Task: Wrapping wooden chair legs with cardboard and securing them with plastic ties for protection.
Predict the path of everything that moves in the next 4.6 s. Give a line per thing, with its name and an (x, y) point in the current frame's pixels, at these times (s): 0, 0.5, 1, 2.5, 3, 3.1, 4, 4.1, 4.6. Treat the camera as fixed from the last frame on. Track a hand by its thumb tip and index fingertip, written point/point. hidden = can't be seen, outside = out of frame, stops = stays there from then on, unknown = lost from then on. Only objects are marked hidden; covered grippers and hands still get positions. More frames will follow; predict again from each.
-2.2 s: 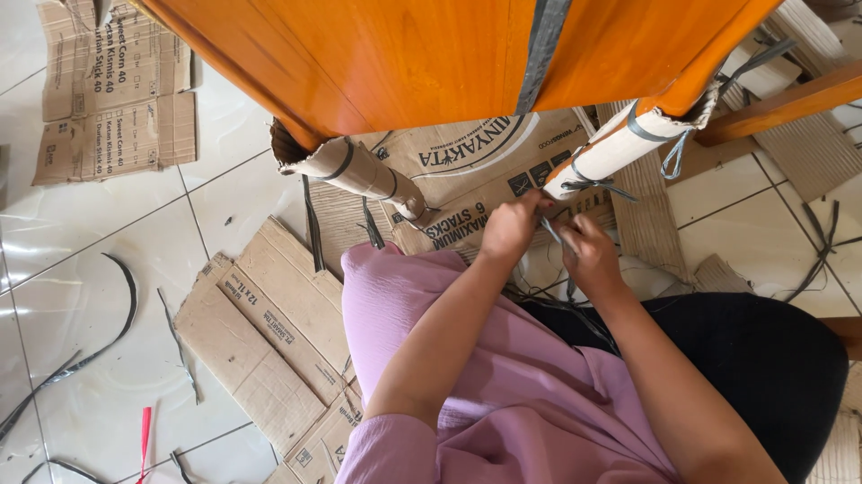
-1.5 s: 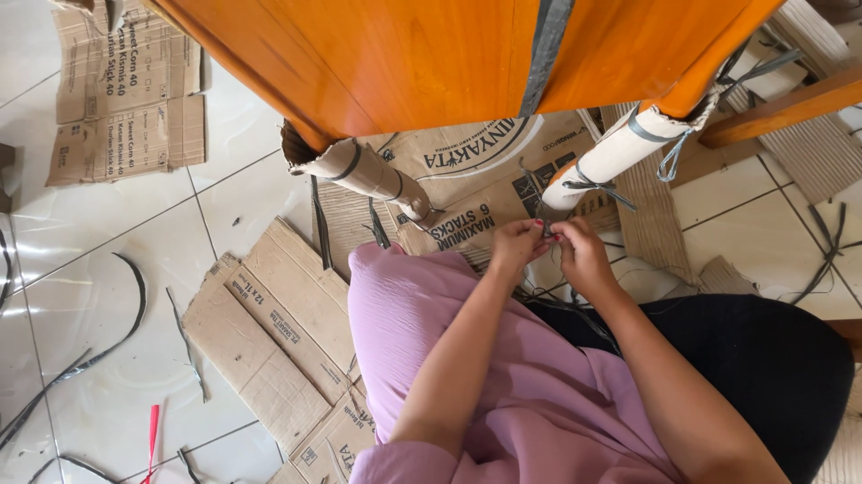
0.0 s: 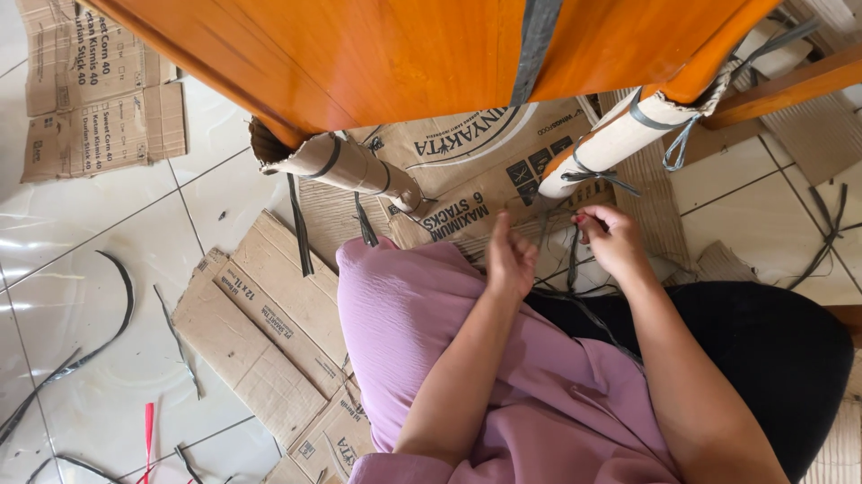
dark gray plastic tie: (550, 219) (549, 219) (545, 210) (550, 201) (558, 206) (560, 207) (562, 213) (562, 216) (571, 210)
left hand: (501, 216)/(513, 215) (526, 216)/(527, 238) (468, 220)/(487, 216) (540, 229)/(525, 176) (555, 204)/(553, 210) (556, 205)/(558, 206) (574, 208)/(563, 201) stops
right hand: (581, 220)/(578, 216) (583, 219)/(578, 215) (597, 204)/(593, 209) (585, 202)/(570, 207) (585, 207)/(577, 212) (580, 207)/(576, 214) (544, 259)/(546, 252) (563, 238)/(584, 272) (587, 217)/(595, 215)

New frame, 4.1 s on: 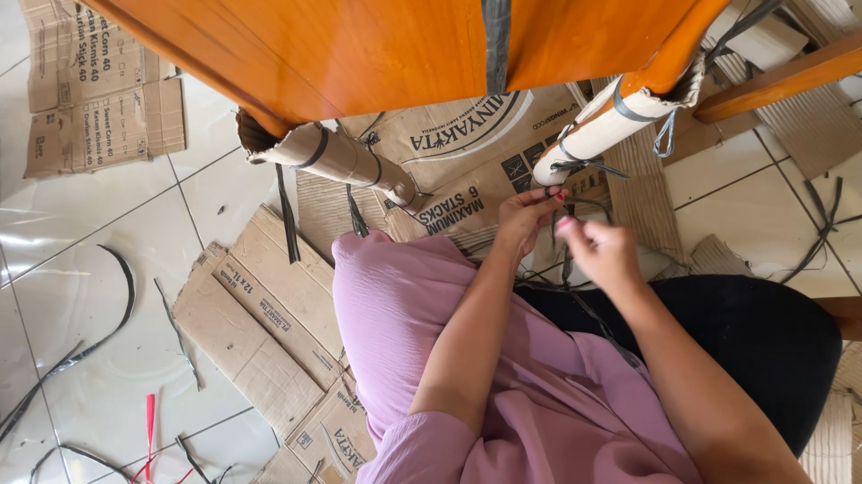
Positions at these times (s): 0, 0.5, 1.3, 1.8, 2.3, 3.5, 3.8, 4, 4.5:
right hand: (556, 225)/(578, 259) (581, 205)/(590, 203) (612, 197)/(611, 191) (567, 201)/(566, 194) (567, 192)/(564, 190) (579, 192)/(576, 188) (566, 192)/(562, 191) (592, 192)/(588, 188) (558, 220)/(569, 208)

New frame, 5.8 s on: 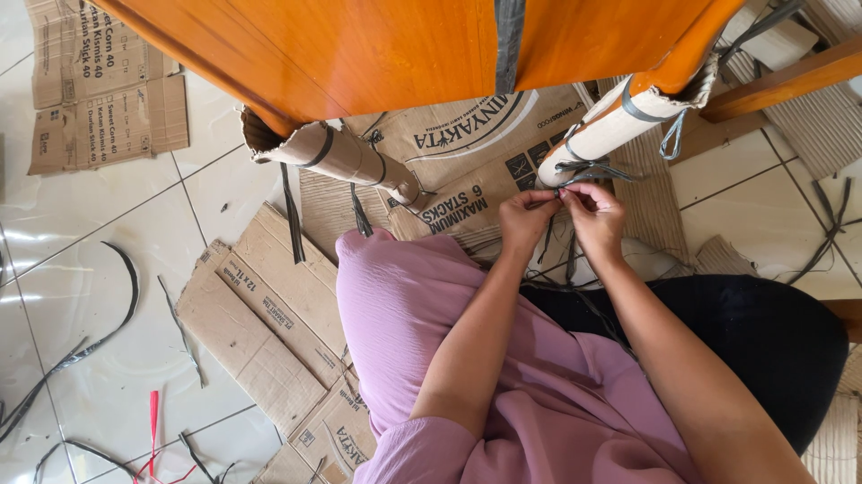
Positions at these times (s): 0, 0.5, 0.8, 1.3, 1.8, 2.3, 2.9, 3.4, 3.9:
left hand: (559, 200)/(554, 195) (545, 202)/(554, 193) (545, 202)/(560, 191) (553, 198)/(541, 186) (545, 196)/(522, 197) (558, 189)/(542, 186) (527, 189)/(537, 191) (517, 187)/(525, 186) (548, 234)/(540, 220)
right hand: (560, 192)/(564, 187) (555, 211)/(562, 192) (559, 205)/(560, 192) (566, 198)/(562, 191) (557, 201)/(559, 193) (562, 201)/(562, 193) (572, 199)/(570, 195) (604, 187)/(602, 182) (562, 264)/(585, 260)

